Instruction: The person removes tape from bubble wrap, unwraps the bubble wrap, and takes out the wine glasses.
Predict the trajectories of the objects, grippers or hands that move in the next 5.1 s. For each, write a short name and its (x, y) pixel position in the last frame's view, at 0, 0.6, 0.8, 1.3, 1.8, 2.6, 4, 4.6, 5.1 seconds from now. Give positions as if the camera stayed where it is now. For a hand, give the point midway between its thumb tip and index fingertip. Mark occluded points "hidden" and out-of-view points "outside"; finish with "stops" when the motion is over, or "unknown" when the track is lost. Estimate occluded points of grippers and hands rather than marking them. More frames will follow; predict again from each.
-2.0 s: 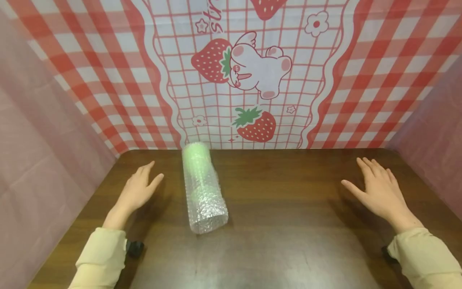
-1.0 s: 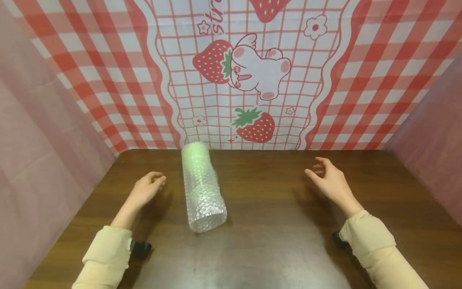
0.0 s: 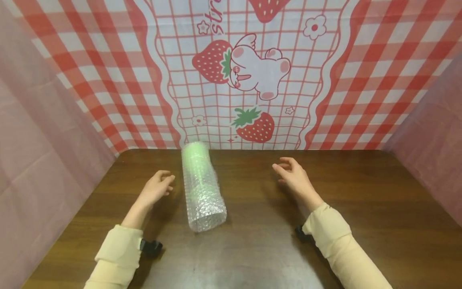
clear bubble wrap sheet: (204, 190) (204, 190) (204, 190) (204, 190) (204, 190) (202, 190) (210, 196) (216, 200) (222, 204)
green plastic wine glass: (199, 170) (199, 170) (199, 170) (199, 170) (199, 170) (198, 170) (209, 176) (215, 178) (222, 181)
left hand: (177, 173) (179, 169) (181, 167) (182, 167) (186, 168) (190, 169) (204, 174) (210, 177) (217, 180)
right hand: (281, 161) (266, 164) (260, 166) (241, 171) (229, 176) (219, 185) (225, 188) (230, 187) (238, 184)

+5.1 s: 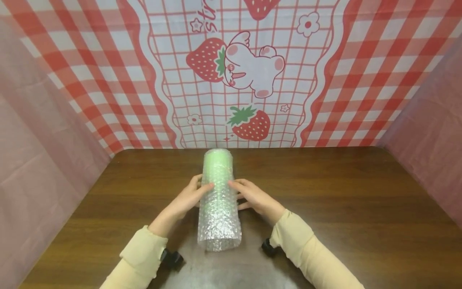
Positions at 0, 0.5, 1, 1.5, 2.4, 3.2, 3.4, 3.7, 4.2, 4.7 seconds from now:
clear bubble wrap sheet: (219, 202) (225, 206) (229, 208) (234, 213) (243, 219) (252, 225) (254, 227) (255, 230) stops
green plastic wine glass: (218, 180) (225, 182) (231, 185) (236, 188) (243, 192) (249, 196) (249, 197) stops
left hand: (214, 179) (219, 180) (225, 183) (230, 186) (236, 190) (240, 198) (240, 199) (240, 200) stops
right hand: (235, 182) (239, 184) (245, 188) (250, 192) (258, 197) (266, 200) (267, 202) (268, 206) stops

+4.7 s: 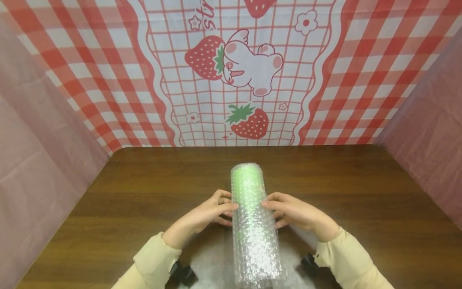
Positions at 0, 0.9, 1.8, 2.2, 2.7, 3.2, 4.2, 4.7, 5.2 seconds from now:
left hand: (239, 200) (239, 205) (236, 196) (236, 198) (238, 203) (236, 201) (249, 189) (255, 192) (252, 192)

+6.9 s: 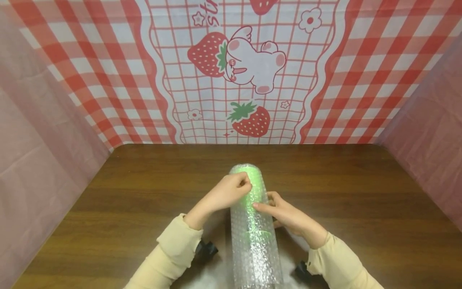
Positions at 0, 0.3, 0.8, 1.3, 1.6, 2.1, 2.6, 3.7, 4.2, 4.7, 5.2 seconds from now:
left hand: (253, 187) (250, 187) (245, 184) (241, 182) (237, 180) (234, 178) (243, 164) (249, 167) (248, 167) (247, 167) (244, 167)
right hand: (264, 198) (264, 199) (264, 199) (264, 199) (264, 200) (264, 199) (265, 198) (259, 173) stops

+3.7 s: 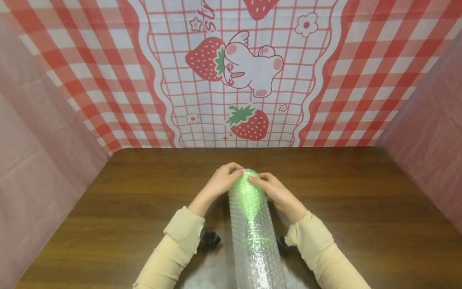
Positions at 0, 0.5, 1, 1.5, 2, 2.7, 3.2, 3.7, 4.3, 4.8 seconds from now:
left hand: (248, 170) (246, 171) (245, 171) (242, 171) (242, 171) (244, 168) (245, 170) (243, 168) (238, 167) (234, 165)

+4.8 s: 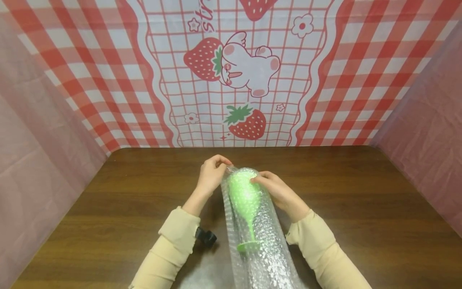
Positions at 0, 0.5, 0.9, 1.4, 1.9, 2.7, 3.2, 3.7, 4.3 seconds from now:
clear bubble wrap sheet: (256, 232) (253, 231) (247, 230) (245, 229) (241, 228) stops
left hand: (232, 164) (228, 164) (225, 162) (222, 161) (217, 159) (220, 159) (217, 156) stops
right hand: (257, 178) (259, 178) (260, 178) (261, 178) (265, 177) (268, 175) (271, 177) (272, 164) (269, 171)

